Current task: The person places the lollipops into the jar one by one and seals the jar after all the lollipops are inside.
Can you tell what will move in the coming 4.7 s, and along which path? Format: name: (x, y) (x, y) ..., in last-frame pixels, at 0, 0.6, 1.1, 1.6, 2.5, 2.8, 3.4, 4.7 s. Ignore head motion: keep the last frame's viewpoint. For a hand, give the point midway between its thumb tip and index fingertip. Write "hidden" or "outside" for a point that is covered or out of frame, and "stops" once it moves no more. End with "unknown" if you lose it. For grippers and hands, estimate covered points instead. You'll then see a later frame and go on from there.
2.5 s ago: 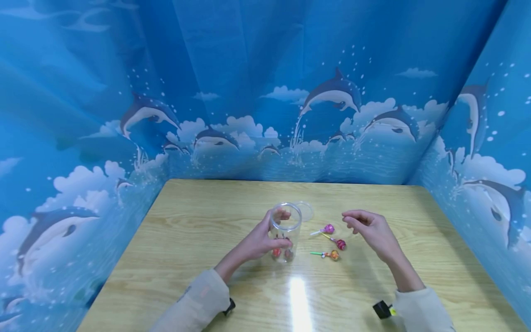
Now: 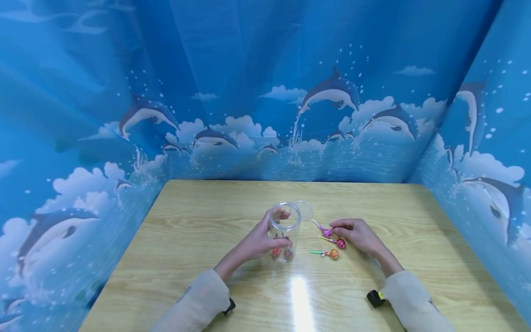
purple lollipop with white stick: (324, 231) (325, 231) (326, 230) (329, 228) (345, 226) (346, 226) (357, 219) (312, 206)
right hand: (332, 228) (326, 227) (325, 226) (328, 225) (348, 228) (356, 230) (369, 218) (327, 204)

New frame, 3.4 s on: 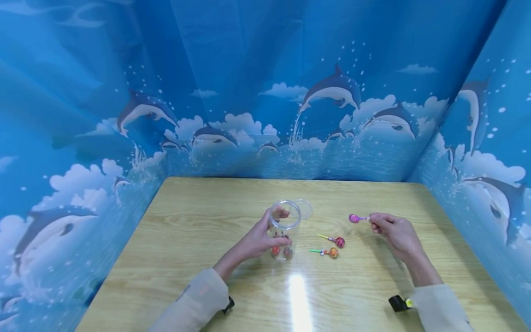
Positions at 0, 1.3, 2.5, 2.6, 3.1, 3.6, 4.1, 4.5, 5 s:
purple lollipop with white stick: (358, 219) (313, 205) (283, 216) hidden hidden hidden hidden hidden hidden
right hand: (369, 217) (328, 203) (288, 198) (286, 196) (314, 199) (344, 214) (345, 226) (342, 233) (341, 240)

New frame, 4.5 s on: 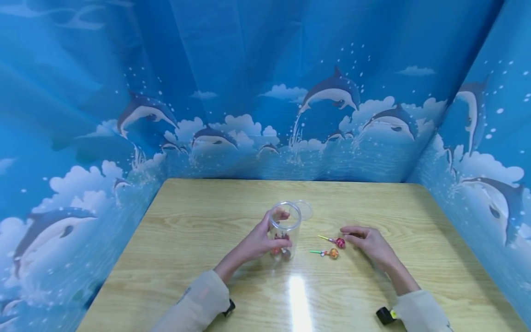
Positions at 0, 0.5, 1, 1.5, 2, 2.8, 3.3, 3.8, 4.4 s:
red lollipop with yellow stick: (337, 242) (337, 242) (336, 245) (335, 247) (335, 248) (339, 247) (342, 248) (346, 244) (351, 226)
right hand: (342, 233) (341, 241) (343, 246) (342, 244) (328, 237) (340, 239) (353, 244) (362, 245) (368, 229)

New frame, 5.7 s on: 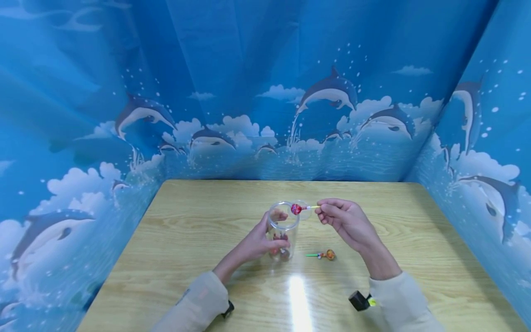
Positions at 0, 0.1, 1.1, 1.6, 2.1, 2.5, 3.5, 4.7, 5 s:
red lollipop with yellow stick: (301, 208) (299, 209) (284, 215) (283, 228) hidden hidden hidden hidden hidden
right hand: (319, 206) (316, 206) (297, 203) (287, 202) (305, 205) (327, 222) (331, 249) (329, 258) (330, 257)

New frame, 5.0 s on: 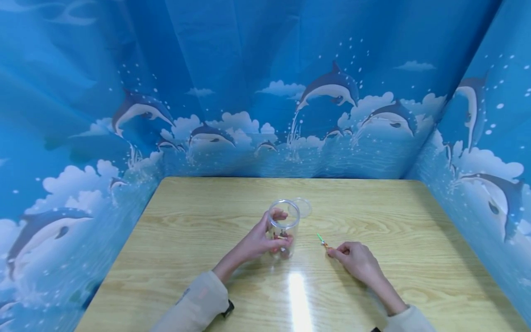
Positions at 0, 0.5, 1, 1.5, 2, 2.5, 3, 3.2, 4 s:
orange lollipop with green stick: (327, 248) (321, 249) (321, 249) (323, 249) (327, 243) (336, 226) (326, 209) (316, 206) (287, 210)
right hand: (331, 256) (328, 257) (317, 240) (327, 240) (340, 244) (353, 227) (346, 210) (335, 207) (304, 205)

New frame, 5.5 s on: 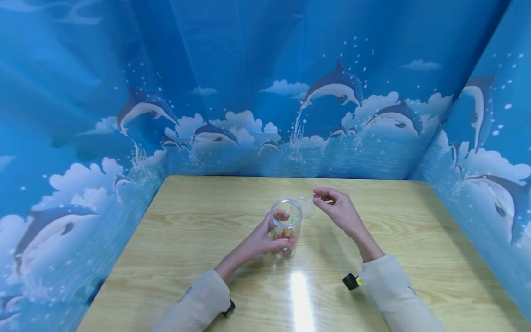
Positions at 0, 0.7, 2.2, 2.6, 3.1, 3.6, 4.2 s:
clear plastic jar lid: (304, 207) (304, 207) (314, 211) (322, 213) (320, 213) (315, 209) (288, 211)
right hand: (313, 195) (309, 204) (315, 211) (323, 213) (321, 213) (312, 208) (289, 210)

